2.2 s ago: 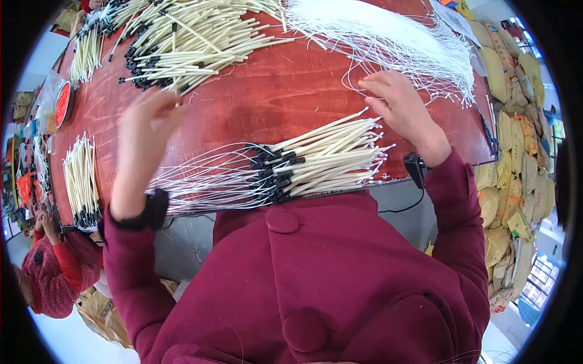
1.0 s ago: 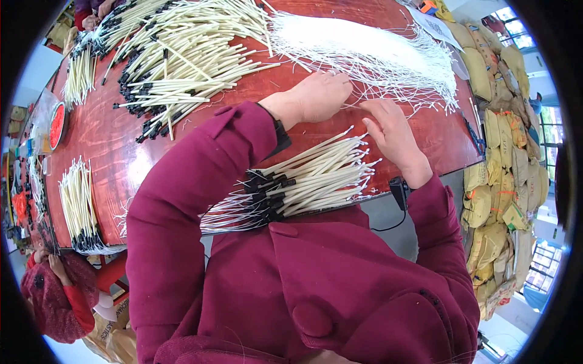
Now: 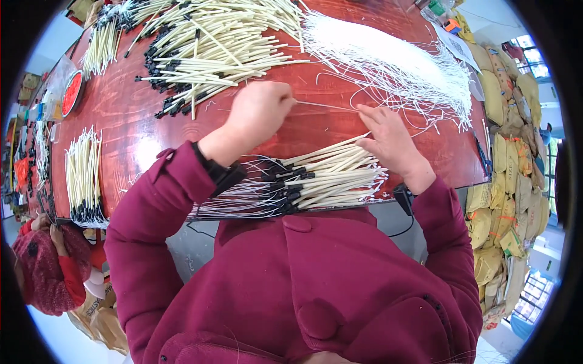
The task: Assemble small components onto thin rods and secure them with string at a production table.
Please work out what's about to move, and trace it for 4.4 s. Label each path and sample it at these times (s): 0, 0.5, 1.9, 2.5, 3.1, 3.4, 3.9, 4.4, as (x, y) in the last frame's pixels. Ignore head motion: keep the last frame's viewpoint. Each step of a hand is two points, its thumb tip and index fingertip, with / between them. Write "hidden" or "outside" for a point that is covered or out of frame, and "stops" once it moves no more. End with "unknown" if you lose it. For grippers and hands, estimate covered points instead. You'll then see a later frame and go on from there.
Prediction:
thin white string: (314, 105) (284, 118) stops
cream rod with black tip: hidden hidden (211, 98) (168, 143) (174, 154) (173, 152) (173, 149) (187, 143)
left hand: (291, 101)/(284, 102) (247, 121)/(240, 123) (229, 109)/(229, 100) (183, 137)/(185, 122) (188, 148)/(192, 137) (191, 144)/(195, 135) (191, 144)/(195, 134) (206, 138)/(211, 128)
right hand: (357, 140)/(361, 113) (346, 138)/(342, 104) (346, 146)/(346, 110) stops

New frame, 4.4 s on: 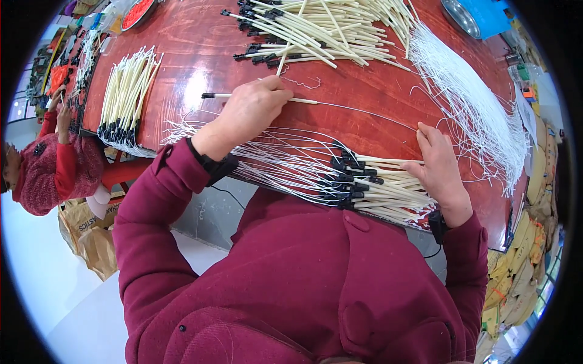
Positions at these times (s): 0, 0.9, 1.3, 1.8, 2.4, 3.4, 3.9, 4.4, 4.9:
thin white string: (360, 110) (396, 122) (370, 123) (331, 126) (328, 99) hidden hidden hidden hidden
cream rod with black tip: (260, 97) (339, 106) (342, 111) (384, 120) (424, 134) (393, 157) hidden hidden hidden
left hand: (282, 100)/(291, 92) (285, 97)/(282, 83) (303, 102)/(300, 91) (196, 89)/(201, 86) (192, 92)/(196, 94) (376, 142)/(385, 133) (380, 178)/(381, 171) (412, 142)/(417, 139) (432, 143)/(439, 142)
right hand: (407, 164)/(421, 131) (395, 142)/(397, 106) (380, 130)/(383, 120) (425, 144)/(429, 142) (455, 171)/(460, 169) (432, 156)/(436, 136) (440, 156)/(440, 136) (427, 168)/(432, 147) (431, 175)/(433, 157)

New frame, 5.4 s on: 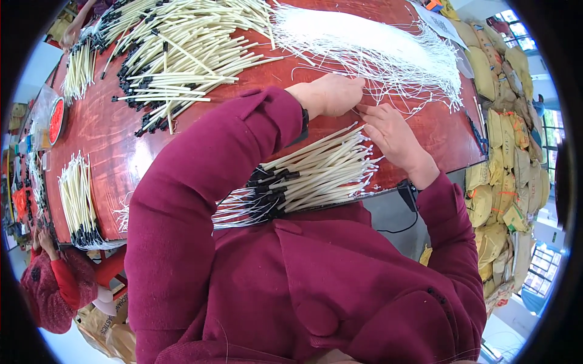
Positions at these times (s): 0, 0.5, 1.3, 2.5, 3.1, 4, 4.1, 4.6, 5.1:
thin white string: (358, 107) (358, 105) (339, 101) (257, 123) (255, 127) (259, 124) (255, 122) stops
cream rod with black tip: hidden hidden hidden hidden hidden (163, 105) (158, 119) (160, 180) (160, 176)
left hand: (346, 104)/(350, 98) (348, 103)/(350, 100) (320, 93)/(314, 91) (213, 131)/(213, 134) (204, 142)/(198, 150) (189, 101)/(192, 93) (182, 116)/(184, 105) (173, 169)/(172, 165) (172, 165)/(172, 160)
right hand: (368, 128)/(364, 116) (368, 132)/(363, 116) (366, 140)/(361, 116) (328, 149)/(314, 116) (336, 139)/(326, 107) (333, 134)/(325, 108) (332, 136)/(324, 108) (329, 139)/(324, 109) (326, 142)/(323, 109)

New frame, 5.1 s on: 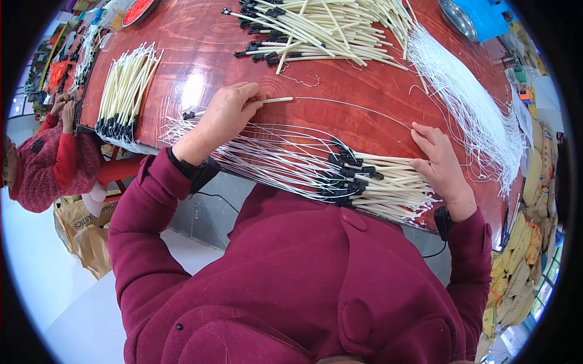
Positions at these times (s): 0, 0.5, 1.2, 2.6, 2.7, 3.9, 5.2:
thin white string: (355, 106) (356, 107) hidden (247, 97) (240, 111) hidden hidden
cream rod with black tip: (239, 106) (241, 104) (342, 109) (369, 135) (368, 145) hidden hidden
left hand: (258, 102)/(259, 98) (262, 99)/(263, 95) (364, 117)/(366, 113) (133, 72)/(138, 75) (123, 82)/(128, 85) (368, 89)/(361, 78) (338, 100)/(333, 100)
right hand: (409, 162)/(416, 133) (407, 165)/(414, 133) (387, 160)/(392, 118) (421, 145)/(424, 142) (423, 156)/(427, 153) (426, 184)/(433, 162) (424, 158)/(435, 132)

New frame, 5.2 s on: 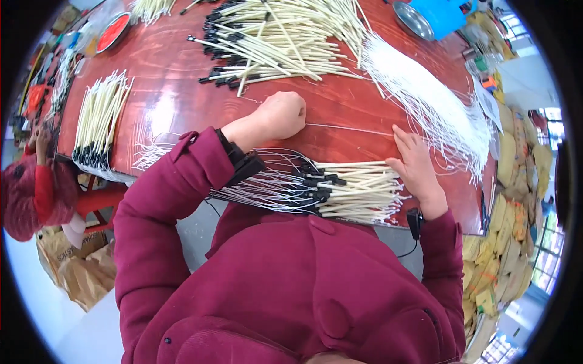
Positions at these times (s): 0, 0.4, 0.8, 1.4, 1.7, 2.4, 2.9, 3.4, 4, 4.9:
thin white string: (342, 127) (334, 124) (334, 128) (333, 128) (331, 127) (332, 126) (332, 126) (332, 125) (261, 121) hidden
cream rod with black tip: hidden hidden hidden (281, 37) (262, 37) (214, 127) (218, 126) (224, 124) (309, 118) (317, 118)
left hand: (296, 116)/(291, 117) (281, 118)/(273, 118) (282, 115)/(270, 110) (296, 45)/(299, 43) (298, 41)/(306, 37) (236, 125)/(240, 118) (242, 124)/(247, 116) (250, 124)/(253, 120) (329, 138)/(332, 128) (268, 116)/(264, 114)
right hand: (386, 159)/(394, 133) (387, 161)/(395, 134) (387, 163)/(395, 136) (386, 164)/(395, 137) (386, 165)/(395, 134) (382, 165)/(394, 129) (383, 165)/(394, 130) (384, 165)/(394, 131) (366, 165)/(373, 123) (360, 140)/(357, 121)

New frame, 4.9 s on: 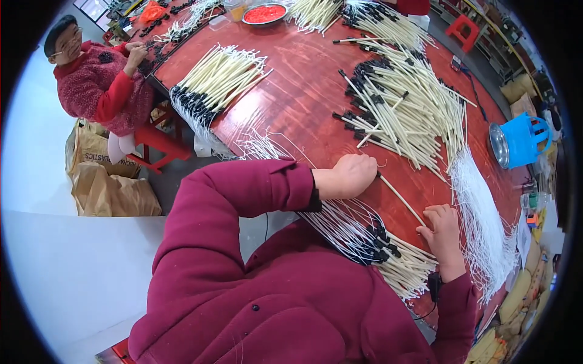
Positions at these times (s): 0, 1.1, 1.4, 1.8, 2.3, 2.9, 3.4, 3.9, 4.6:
thin white string: hidden (355, 131) (333, 171) hidden hidden hidden hidden hidden hidden
cream rod with black tip: (401, 197) (412, 198) (400, 240) hidden hidden hidden hidden hidden hidden
bundle of strung cream rods: (378, 248) (378, 248) (378, 248) (378, 248) (371, 248) (371, 254) (381, 259) stops
left hand: (367, 175)/(365, 172) (306, 96)/(303, 96) (240, 92)/(234, 90) (318, 162)/(336, 135) (378, 279)/(416, 251) (383, 281)/(385, 276) (386, 287)/(388, 280) stops
right hand: (421, 231)/(427, 215) (446, 225)/(447, 223) (438, 261)/(441, 264) (428, 277)/(436, 262) (445, 276)/(462, 248) (447, 272)/(460, 242) stops

